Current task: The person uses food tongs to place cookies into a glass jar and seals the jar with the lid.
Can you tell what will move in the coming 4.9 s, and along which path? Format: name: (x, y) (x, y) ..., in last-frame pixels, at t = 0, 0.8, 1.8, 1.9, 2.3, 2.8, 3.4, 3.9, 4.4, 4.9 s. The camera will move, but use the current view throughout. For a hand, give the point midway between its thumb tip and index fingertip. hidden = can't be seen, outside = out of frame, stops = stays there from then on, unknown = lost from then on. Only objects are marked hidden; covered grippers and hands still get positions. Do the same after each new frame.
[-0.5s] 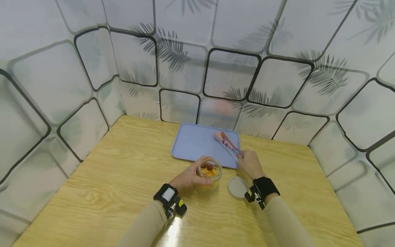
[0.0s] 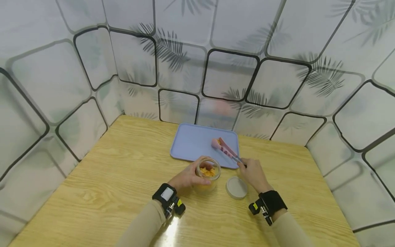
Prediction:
pink-tipped food tongs: (233, 155) (234, 168) (218, 194) (217, 195) (213, 195) (221, 200) (239, 186) (264, 176) (263, 179) (266, 186)
right hand: (237, 163) (250, 180) (249, 196) (249, 196) (249, 197) (248, 199) (254, 195) (272, 184) (272, 189) (241, 182)

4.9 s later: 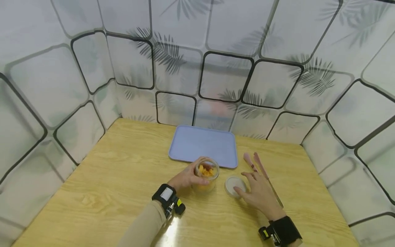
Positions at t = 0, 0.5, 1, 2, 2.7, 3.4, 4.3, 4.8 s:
round white jar lid: (235, 186) (232, 172) (209, 165) (207, 168) stops
right hand: (239, 180) (228, 169) (206, 164) (204, 171) (201, 167) (194, 168) (196, 162) (196, 166)

